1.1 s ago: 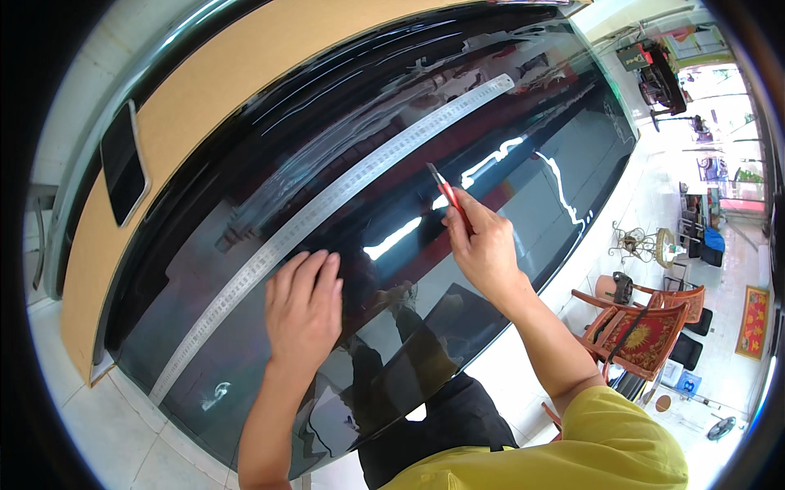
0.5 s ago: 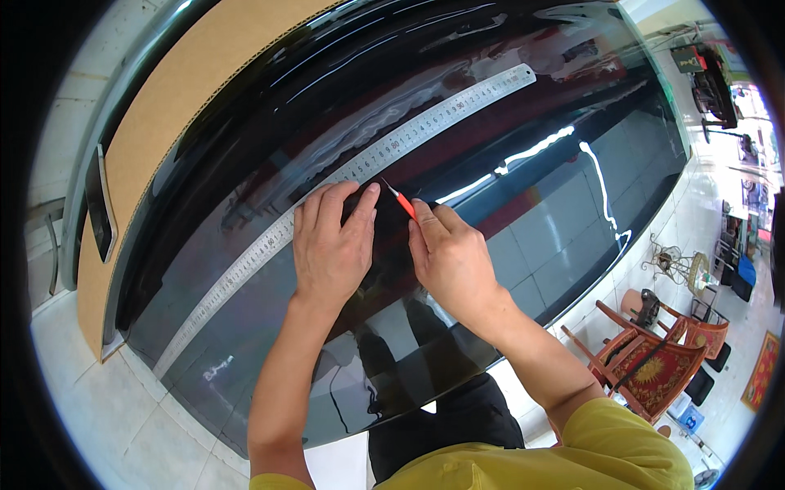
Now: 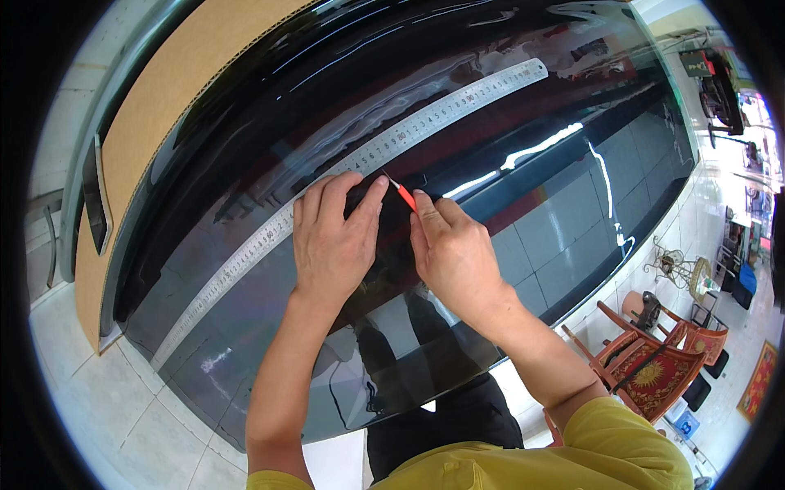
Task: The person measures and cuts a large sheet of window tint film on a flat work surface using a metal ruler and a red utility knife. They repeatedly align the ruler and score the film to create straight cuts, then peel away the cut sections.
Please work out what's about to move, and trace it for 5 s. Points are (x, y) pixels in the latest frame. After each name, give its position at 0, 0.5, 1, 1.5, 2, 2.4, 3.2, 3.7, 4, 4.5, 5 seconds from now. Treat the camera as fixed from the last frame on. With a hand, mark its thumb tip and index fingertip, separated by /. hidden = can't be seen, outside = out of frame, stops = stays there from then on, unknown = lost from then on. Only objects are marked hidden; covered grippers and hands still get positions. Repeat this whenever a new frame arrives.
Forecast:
long metal ruler: (315, 190) (315, 190) (315, 190) (336, 173) (315, 163) (399, 355) (384, 280) (395, 274) (404, 274) (390, 309) (348, 334)
red utility knife: (408, 198) (406, 196) (432, 178) (389, 124) (391, 116) (563, 382) (514, 403) (519, 395) (521, 398) (521, 342) (466, 299)
dark tint film sheet: (264, 306) (264, 306) (264, 306) (264, 306) (264, 306) (264, 306) (264, 306) (264, 306) (264, 306) (264, 306) (293, 297)
right hand: (415, 222)/(420, 194) (418, 224)/(418, 191) (443, 204)/(442, 184) (417, 134)/(389, 111) (417, 141)/(394, 103) (562, 382)/(575, 381) (498, 399)/(506, 400) (504, 389)/(513, 394) (506, 391)/(513, 397) (509, 340)/(501, 342) (453, 312)/(449, 294)

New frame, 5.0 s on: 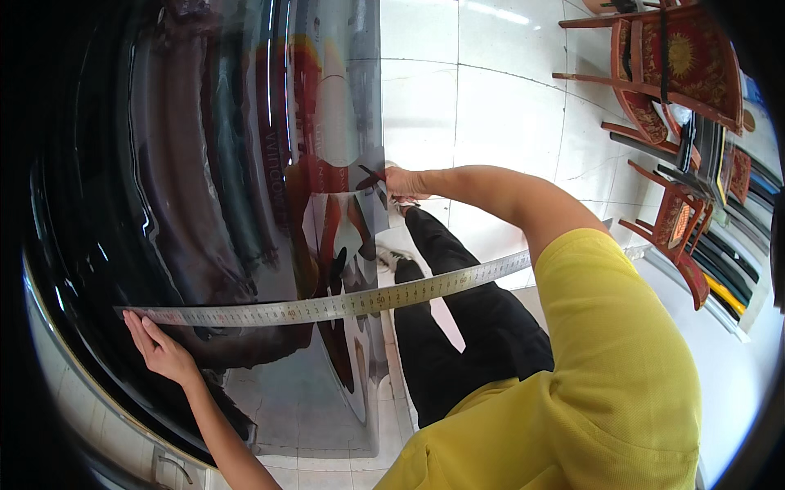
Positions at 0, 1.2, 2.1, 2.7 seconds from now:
long metal ruler: (350, 304) (422, 241) (337, 210) (344, 211)
red utility knife: (381, 179) (575, 215) (586, 205) (586, 203)
dark tint film sheet: (270, 337) (380, 315) (341, 351) (347, 347)
left hand: (145, 320)/(130, 309) (131, 297)/(118, 286) (180, 486)/(131, 420) unknown
right hand: (379, 205)/(365, 193) (562, 237)/(549, 241) (574, 236)/(570, 232) (574, 237)/(569, 231)

